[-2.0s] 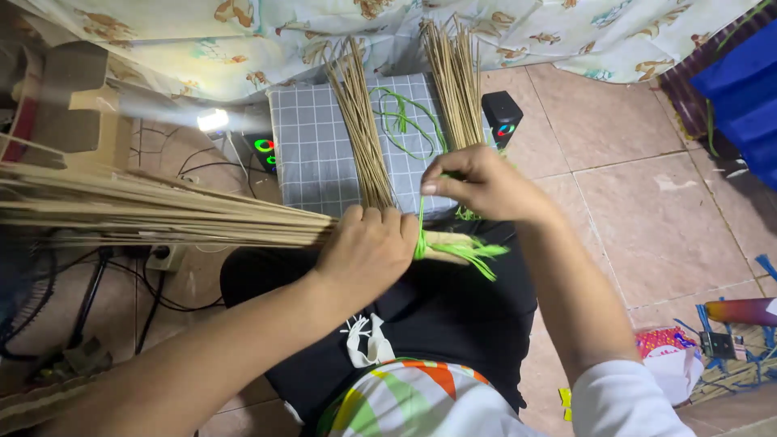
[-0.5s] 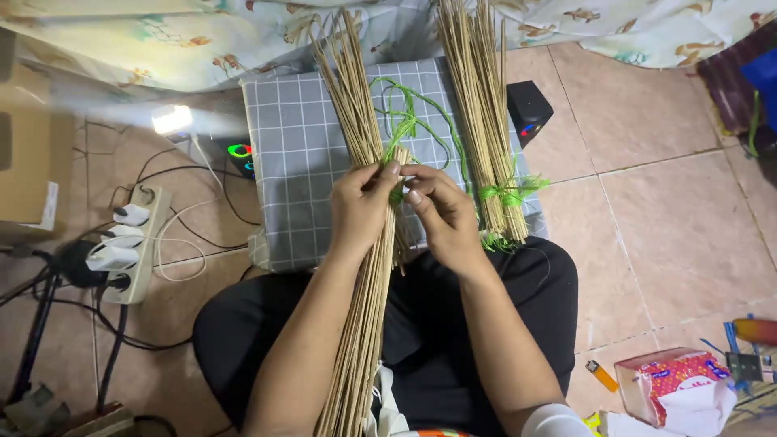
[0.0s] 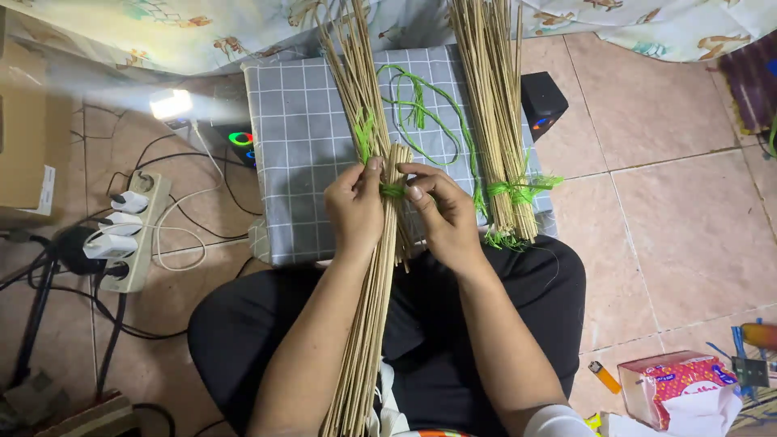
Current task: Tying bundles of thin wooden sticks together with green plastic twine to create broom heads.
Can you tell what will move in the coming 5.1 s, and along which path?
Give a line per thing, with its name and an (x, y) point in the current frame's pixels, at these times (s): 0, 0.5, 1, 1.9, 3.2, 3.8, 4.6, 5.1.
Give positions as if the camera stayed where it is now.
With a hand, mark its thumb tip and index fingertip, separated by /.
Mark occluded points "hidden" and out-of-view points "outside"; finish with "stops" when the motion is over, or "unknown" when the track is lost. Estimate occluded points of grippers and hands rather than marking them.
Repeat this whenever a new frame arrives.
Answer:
green plastic twine: (390, 188) (399, 196) (397, 178) (409, 215) (411, 190) (411, 196) (411, 198) (415, 203)
left hand: (377, 161)/(383, 169) (382, 170)/(390, 175) (402, 179)/(404, 193) (395, 180)/(398, 206) (401, 196)/(409, 188) (402, 200)/(412, 204) (407, 198)/(413, 191) (402, 217)/(410, 188)
right hand: (412, 185)/(406, 200) (411, 187)/(410, 196) (418, 199)/(405, 181) (401, 207)/(389, 205) (421, 191)/(462, 138) (424, 195)/(434, 160) (418, 210)/(413, 168) (432, 213)/(432, 184)

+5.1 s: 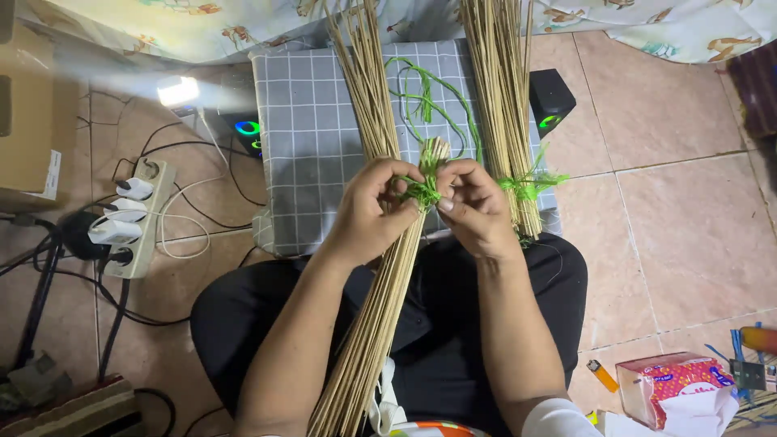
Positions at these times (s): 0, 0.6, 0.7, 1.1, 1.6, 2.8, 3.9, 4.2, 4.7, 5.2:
green plastic twine: (424, 191) (420, 188) (418, 185) (412, 180) (423, 186) (412, 170) (418, 186) (411, 184) (436, 204) (436, 179)
left hand: (410, 204)/(420, 175) (411, 193)/(414, 176) (409, 184)/(411, 169) (384, 160)/(392, 155) (401, 165)/(406, 166) (417, 167)/(433, 157) (394, 180)/(388, 183) (394, 168)/(390, 178) (411, 175)/(424, 177) (425, 189)/(427, 184)
right hand: (441, 201)/(442, 172) (441, 218)/(437, 183) (439, 216)/(434, 180) (462, 203)/(456, 163) (446, 171)/(445, 161) (415, 188)/(425, 167) (420, 186)/(418, 183) (422, 182)/(415, 180) (415, 192)/(414, 192) (433, 167)/(425, 172)

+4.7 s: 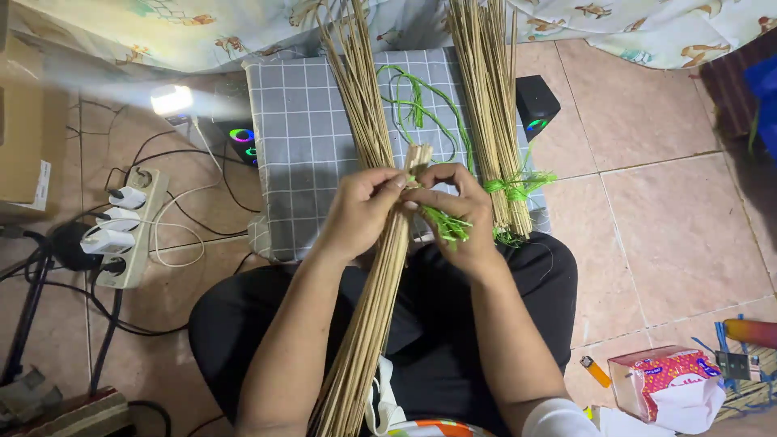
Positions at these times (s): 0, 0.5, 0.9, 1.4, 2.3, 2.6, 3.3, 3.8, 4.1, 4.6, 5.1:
green plastic twine: (427, 209) (426, 185) (437, 179) (404, 187) (402, 178) (408, 182) (408, 199) stops
left hand: (402, 182)/(415, 184) (417, 195)/(418, 189) (409, 192)/(423, 184) (397, 194)/(404, 182) (403, 188)/(412, 189) (408, 191)/(413, 192) (404, 186)/(408, 191) (390, 180)/(399, 187) (397, 185)/(403, 190) (380, 177)/(378, 185) (380, 180)/(394, 190)
right hand: (407, 197)/(406, 198) (424, 173)/(416, 178) (426, 171)/(417, 174) (417, 195)/(449, 134) (408, 196)/(403, 183) (415, 181)/(409, 185) (411, 211)/(418, 217) (421, 221)/(437, 216) (402, 211)/(412, 185) (429, 208)/(425, 213) (419, 217)/(397, 210)

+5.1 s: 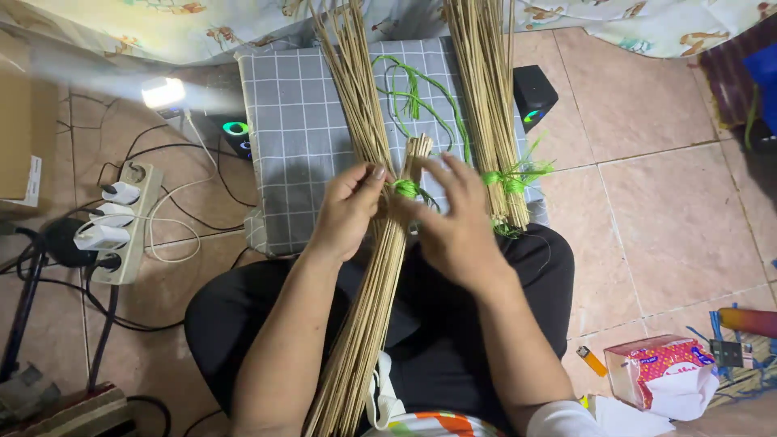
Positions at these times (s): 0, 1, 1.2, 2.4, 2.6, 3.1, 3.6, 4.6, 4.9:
bundle of thin wooden sticks: (371, 295) (603, 90) (574, 90) (493, 81) (502, 97) stops
bundle of thin wooden sticks: (365, 117) (365, 117) (365, 117) (365, 117) (365, 117) (369, 120) (374, 117) (384, 141) (368, 138)
green plastic twine: (406, 188) (616, 241) (589, 216) (498, 173) (519, 183) stops
left hand: (381, 169)/(395, 180) (302, 131)/(319, 134) (334, 136)/(343, 140) (380, 174)/(374, 167) (374, 175)/(363, 166) (367, 187)/(367, 178) (372, 190)/(364, 181) (376, 182)/(366, 174) (385, 168)/(356, 156)
right hand: (420, 206)/(399, 199) (612, 233)/(625, 214) (579, 215)/(597, 191) (503, 166)/(522, 142) (567, 147)/(587, 130) (383, 224)/(417, 171) (383, 232)/(411, 184) (388, 255)/(395, 217) (378, 276)/(376, 247)

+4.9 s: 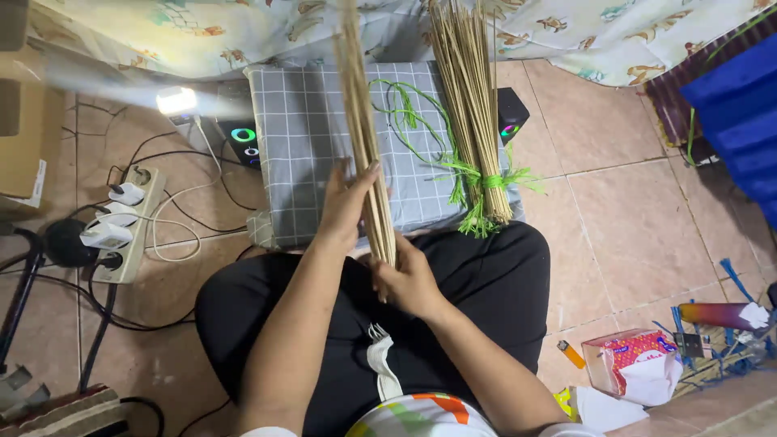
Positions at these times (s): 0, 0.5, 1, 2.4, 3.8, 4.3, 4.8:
bundle of thin wooden sticks: (363, 140) (369, 59) (425, 73) (290, 82) (82, 147) (256, 80) (317, 83)
green plastic twine: (433, 107) (433, 107) (433, 107) (388, 168) (300, 135) (322, 119) (366, 146)
left hand: (378, 164)/(351, 159) (396, 135)/(404, 134) (409, 151)/(390, 151) (341, 130)/(351, 135) (151, 115)/(164, 114) (328, 128)/(343, 127) (365, 141)/(377, 150)
right hand: (373, 263)/(370, 239) (395, 240)/(402, 212) (389, 193)/(432, 140) (410, 211)/(401, 202) (447, 147)/(445, 152) (355, 169)/(352, 123) (367, 180)/(372, 117)

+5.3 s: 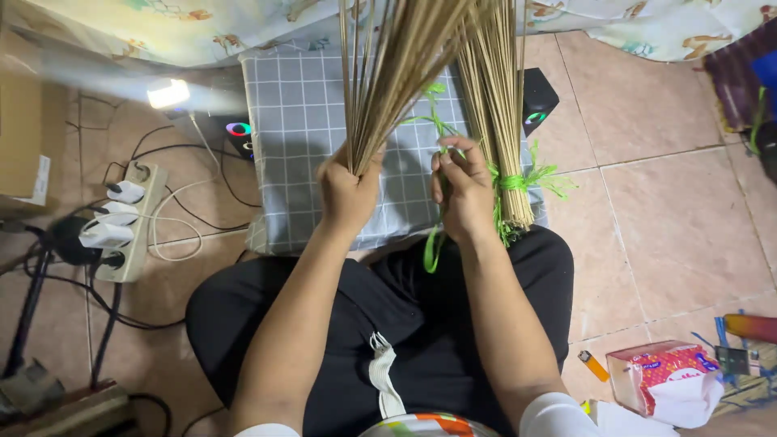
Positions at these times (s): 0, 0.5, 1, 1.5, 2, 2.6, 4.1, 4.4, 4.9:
bundle of thin wooden sticks: (388, 79) (322, 71) (303, 111) (283, 109) (179, 178) (137, 310) (166, 300) (245, 290) (199, 300)
green plastic twine: (437, 218) (419, 232) (427, 273) (451, 237) (418, 196) (459, 216) (386, 212) (401, 239) (419, 258)
left hand: (385, 141)/(376, 167) (371, 140)/(373, 168) (372, 157)/(384, 200) (382, 173)/(360, 169) (392, 244)/(403, 215) (342, 271)/(337, 262) (361, 243)/(358, 248) (377, 261)/(368, 262) (389, 290)/(377, 294)
right hand: (444, 159)/(442, 144) (426, 166)/(414, 159) (365, 237)/(372, 232) (371, 229)/(385, 233) (408, 257)/(421, 247) (465, 229)/(477, 182) (413, 285)/(396, 264) (419, 280)/(400, 260) (431, 245)/(425, 238)

